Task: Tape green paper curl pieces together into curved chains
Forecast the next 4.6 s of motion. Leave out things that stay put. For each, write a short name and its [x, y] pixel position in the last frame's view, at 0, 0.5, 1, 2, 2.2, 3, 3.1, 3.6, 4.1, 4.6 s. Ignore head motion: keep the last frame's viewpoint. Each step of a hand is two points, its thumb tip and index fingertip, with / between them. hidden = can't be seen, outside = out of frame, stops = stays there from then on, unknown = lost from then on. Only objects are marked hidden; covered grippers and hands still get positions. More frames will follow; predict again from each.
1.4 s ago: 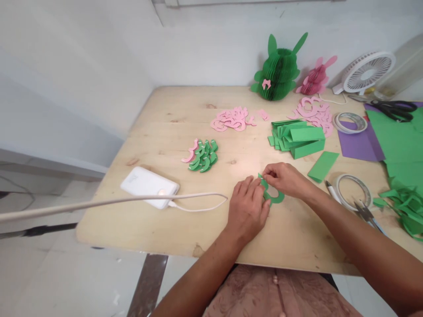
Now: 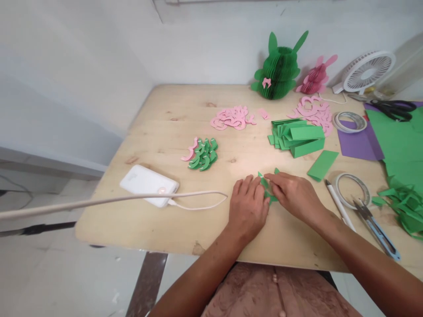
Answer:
green paper curl piece: [266, 187] [266, 188] [266, 191] [266, 191] [266, 193] [267, 193] stops
left hand: [266, 199]/[266, 191] [265, 199]/[266, 192] [264, 198]/[265, 192] [261, 196]/[263, 192] [260, 196]/[262, 189] [268, 215]/[272, 211] [268, 217]/[272, 214] [267, 219]/[272, 216] [267, 219]/[272, 214] [261, 219]/[269, 209]
right hand: [272, 183]/[265, 179] [274, 184]/[267, 179] [272, 187]/[264, 180] [276, 207]/[269, 198] [279, 211]/[271, 200] [277, 211]/[270, 207] [275, 211]/[270, 209] [272, 211]/[270, 213] [272, 212]/[271, 215] [277, 212]/[278, 216]

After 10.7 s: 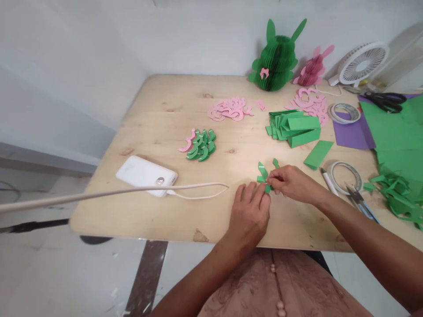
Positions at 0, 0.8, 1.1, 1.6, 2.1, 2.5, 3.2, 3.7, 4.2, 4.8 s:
left hand: [266, 205]/[267, 200] [265, 205]/[267, 201] [265, 205]/[267, 202] [264, 205]/[268, 199] [264, 208]/[270, 201] [258, 204]/[262, 192] [261, 190]/[260, 188] [265, 187]/[265, 189] stops
right hand: [269, 181]/[275, 192] [275, 181]/[275, 190] [278, 190]/[270, 188] [278, 191]/[271, 186] [268, 188]/[265, 190] [269, 187]/[268, 193] [268, 190]/[268, 193] [267, 189]/[267, 193] [275, 189]/[273, 187] [273, 190]/[271, 191]

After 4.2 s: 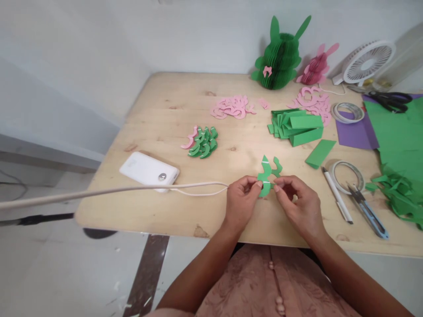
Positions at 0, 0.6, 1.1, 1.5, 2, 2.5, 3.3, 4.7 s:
right hand: [276, 187]/[274, 185] [274, 188]/[272, 189] [272, 186]/[271, 190] [271, 190]/[269, 194] [272, 189]/[270, 194] [273, 187]/[272, 192] [273, 189]/[272, 194] [272, 191]/[270, 195]

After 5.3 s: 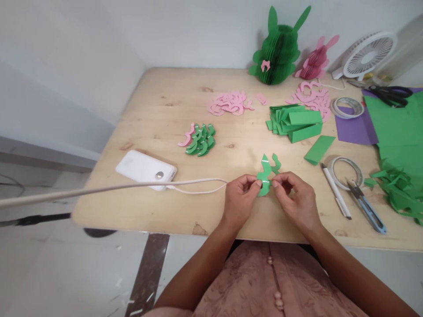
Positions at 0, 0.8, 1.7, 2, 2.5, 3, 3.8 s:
blue-handled thread snips: [366, 206] [366, 206] [366, 206] [366, 206] [365, 199] [339, 198] [283, 197]
left hand: [263, 182]/[264, 187] [267, 185]/[265, 188] [268, 187]/[265, 190] [268, 185]/[263, 189] [268, 185]/[264, 188] [271, 187]/[266, 190] [271, 190]/[266, 191]
right hand: [275, 183]/[273, 185] [270, 185]/[269, 187] [269, 185]/[268, 189] [313, 192]/[308, 189] [356, 199]/[363, 194] [329, 207]/[334, 193] [278, 205]/[275, 192]

